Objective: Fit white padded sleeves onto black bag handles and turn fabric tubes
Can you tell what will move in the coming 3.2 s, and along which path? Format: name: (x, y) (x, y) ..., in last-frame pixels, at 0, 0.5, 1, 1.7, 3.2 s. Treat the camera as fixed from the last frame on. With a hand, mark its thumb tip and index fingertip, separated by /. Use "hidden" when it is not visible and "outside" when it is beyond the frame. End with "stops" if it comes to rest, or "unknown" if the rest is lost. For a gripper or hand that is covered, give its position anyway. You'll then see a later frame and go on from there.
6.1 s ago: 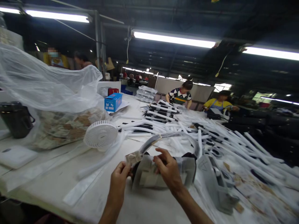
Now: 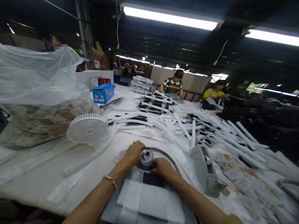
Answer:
coiled strap in plastic wrap: (147, 158) (146, 156) (148, 157) (147, 159) (151, 163)
left hand: (142, 153)/(144, 149) (139, 160)/(143, 159) (142, 159)/(145, 160) (144, 159)/(146, 162) (152, 163)/(150, 160)
right hand: (152, 173)/(153, 169) (157, 160)/(153, 162) (155, 160)/(156, 160) (150, 158)/(148, 152) (150, 160)/(148, 159)

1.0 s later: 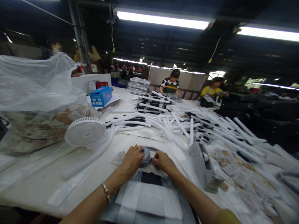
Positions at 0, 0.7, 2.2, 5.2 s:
coiled strap in plastic wrap: (145, 156) (145, 159) (149, 162) (142, 162)
left hand: (141, 158)/(143, 160) (142, 159)/(145, 162) (151, 162)/(148, 159) (137, 168)/(144, 171)
right hand: (153, 160)/(154, 159) (148, 158)/(147, 152) (148, 159)/(147, 159) (146, 159)/(145, 158)

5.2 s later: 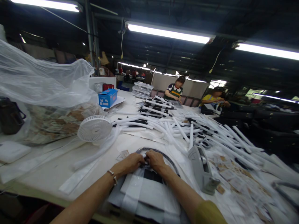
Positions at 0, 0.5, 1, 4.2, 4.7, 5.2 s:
thin flat stick tool: hidden hidden hidden (246, 182) (236, 178) (150, 156)
left hand: (140, 165)/(146, 169) (139, 150)/(141, 147) (141, 149)/(142, 146) unknown
right hand: (148, 158)/(146, 158) (151, 157)/(150, 152) (148, 153)/(147, 150) (256, 193)/(256, 197) (235, 174)/(230, 168) (151, 159)/(151, 158)

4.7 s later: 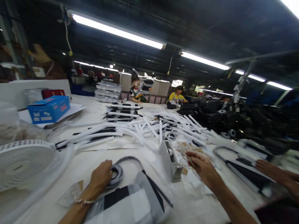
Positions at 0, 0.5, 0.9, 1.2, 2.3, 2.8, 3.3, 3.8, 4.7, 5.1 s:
thin flat stick tool: (191, 162) (114, 173) (112, 180) (117, 177) hidden hidden hidden hidden hidden hidden
left hand: (108, 170)/(111, 167) (108, 171)/(111, 168) (107, 171)/(111, 168) (108, 171)/(111, 168) (106, 172)/(109, 163) (103, 176)/(109, 164) (108, 166)/(106, 164) unknown
right hand: (190, 159)/(187, 155) (115, 176)/(115, 175) (116, 179)/(115, 180) (117, 176)/(115, 178) (114, 171)/(111, 172) (113, 172)/(108, 168) (110, 172)/(109, 171) (112, 170)/(108, 171) (114, 166)/(112, 168) (113, 171)/(110, 172)

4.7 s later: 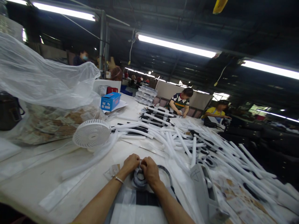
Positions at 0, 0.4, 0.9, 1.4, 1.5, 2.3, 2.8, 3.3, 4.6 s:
left hand: (142, 162)/(139, 163) (141, 161)/(139, 162) (143, 163)/(139, 164) (142, 171)/(142, 167) (139, 170)/(142, 167) (138, 169)/(142, 165) (138, 168)/(141, 168) (139, 168)/(140, 168) (142, 165)/(140, 166)
right hand: (144, 165)/(143, 165) (143, 168)/(140, 168) (143, 171)/(141, 167) (141, 168)/(143, 168) (142, 169)/(143, 162) (142, 168)/(144, 164) (143, 169)/(143, 168) (156, 165)/(155, 163) (219, 198)/(219, 202)

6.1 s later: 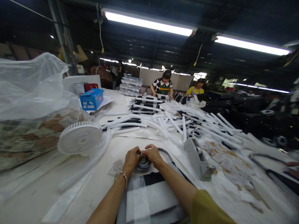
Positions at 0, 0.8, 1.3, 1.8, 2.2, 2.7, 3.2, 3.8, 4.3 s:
coiled strap in plastic wrap: (143, 162) (144, 162) (144, 162) (144, 162) (144, 163) (144, 164) (143, 163) (145, 161) (146, 155)
left hand: (140, 156)/(141, 155) (139, 156)/(141, 154) (139, 156)/(141, 155) (138, 157)/(140, 155) (139, 156)/(142, 151) (141, 153)/(141, 152) (142, 153)/(139, 153) (124, 155)/(123, 148) (118, 185)/(119, 174)
right hand: (143, 153)/(146, 148) (145, 152)/(146, 150) (143, 154)/(143, 151) (142, 155)/(143, 154) (142, 156)/(143, 154) (143, 157)/(144, 156) (141, 153)/(141, 155) (139, 158)/(140, 154) (151, 160)/(150, 147)

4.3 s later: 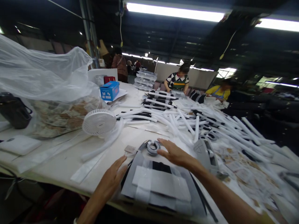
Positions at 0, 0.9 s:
left hand: (126, 166)/(127, 158) (128, 172)/(129, 175)
right hand: (158, 152)/(158, 140) (185, 161)/(185, 169)

